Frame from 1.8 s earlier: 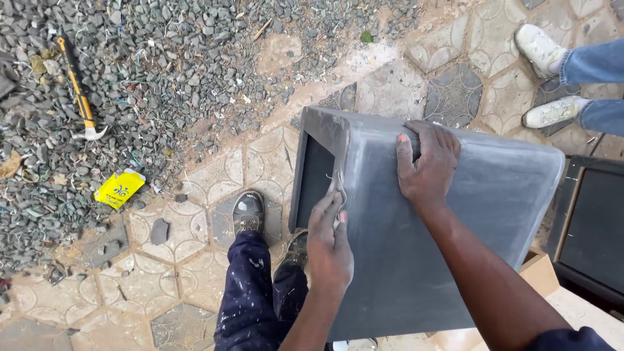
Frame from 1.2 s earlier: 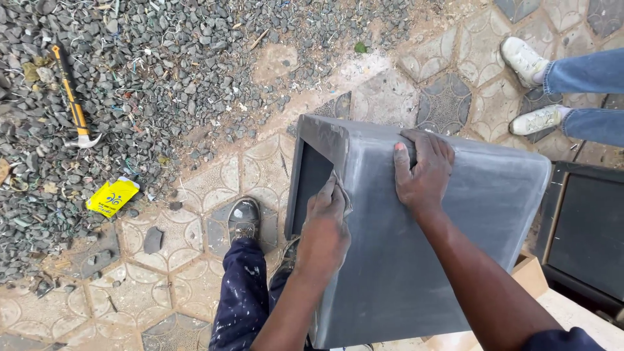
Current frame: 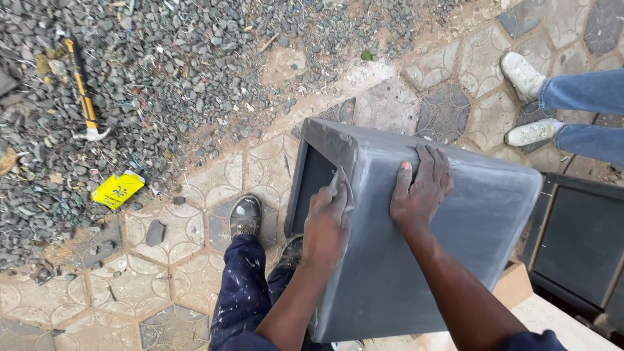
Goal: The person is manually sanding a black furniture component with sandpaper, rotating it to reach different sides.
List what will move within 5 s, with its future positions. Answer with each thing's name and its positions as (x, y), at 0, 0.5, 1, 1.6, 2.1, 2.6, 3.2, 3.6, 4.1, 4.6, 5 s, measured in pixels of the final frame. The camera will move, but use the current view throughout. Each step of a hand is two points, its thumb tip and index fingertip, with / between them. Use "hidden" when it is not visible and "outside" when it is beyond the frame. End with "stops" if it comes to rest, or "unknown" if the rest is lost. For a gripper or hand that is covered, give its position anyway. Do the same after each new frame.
black wooden cabinet box: (409, 226) (414, 229) (412, 230) (409, 228) (409, 229) (404, 235) (401, 244) (399, 242) (392, 235) stops
folded grey sandpaper: (341, 187) (342, 201) (344, 197) (338, 201) (341, 196) (334, 220) (339, 183) (322, 243) (334, 206) (333, 192) (336, 189)
left hand: (348, 216)/(345, 190) (350, 221)/(345, 198) (357, 213)/(347, 191) (354, 224)/(347, 197) (352, 213)/(345, 192) (346, 233)/(343, 209) (355, 196)/(346, 171) (339, 254)/(331, 224) (350, 225)/(344, 198) (347, 203)/(346, 182) (348, 205)/(346, 184)

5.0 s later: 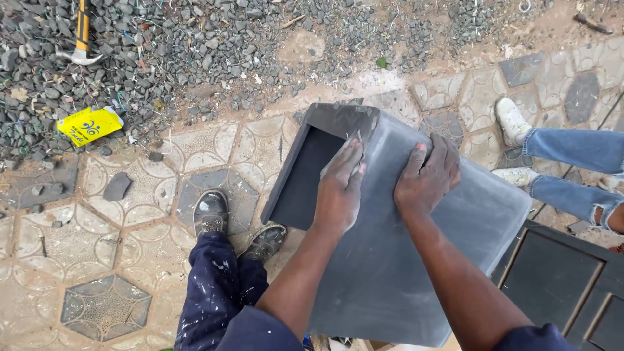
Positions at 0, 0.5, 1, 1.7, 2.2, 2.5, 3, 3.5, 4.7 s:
black wooden cabinet box: (394, 219) (393, 218) (399, 219) (408, 238) (414, 241) (407, 235) (402, 230) (395, 231) (391, 227)
folded grey sandpaper: (348, 150) (341, 166) (333, 188) (308, 256) (320, 242) (301, 273) (316, 227) (315, 232) (312, 220)
left hand: (359, 168)/(359, 149) (355, 181)/(355, 162) (362, 213)/(348, 168) (317, 274)/(309, 242) (328, 261)/(320, 230) (310, 286)/(307, 259) (321, 249)/(321, 237) (319, 251)/(321, 236) (328, 242)/(324, 220)
right hand: (424, 145)/(431, 133) (423, 144)/(430, 133) (426, 145)/(434, 133) (417, 157)/(435, 142) (362, 227)/(386, 205) (360, 227)/(385, 206) stops

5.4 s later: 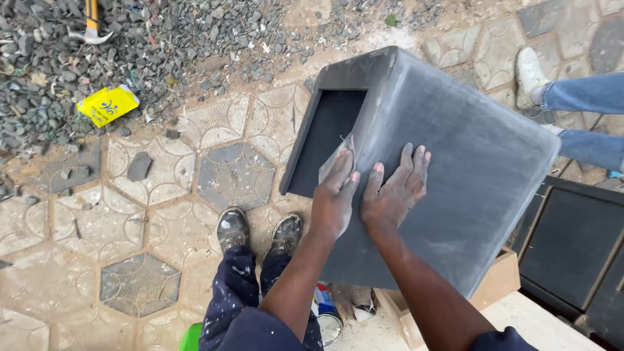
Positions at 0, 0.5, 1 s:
folded grey sandpaper: (339, 157) (349, 156) (338, 185)
left hand: (359, 178)/(351, 157) (365, 182)/(354, 151) (350, 198)/(347, 167)

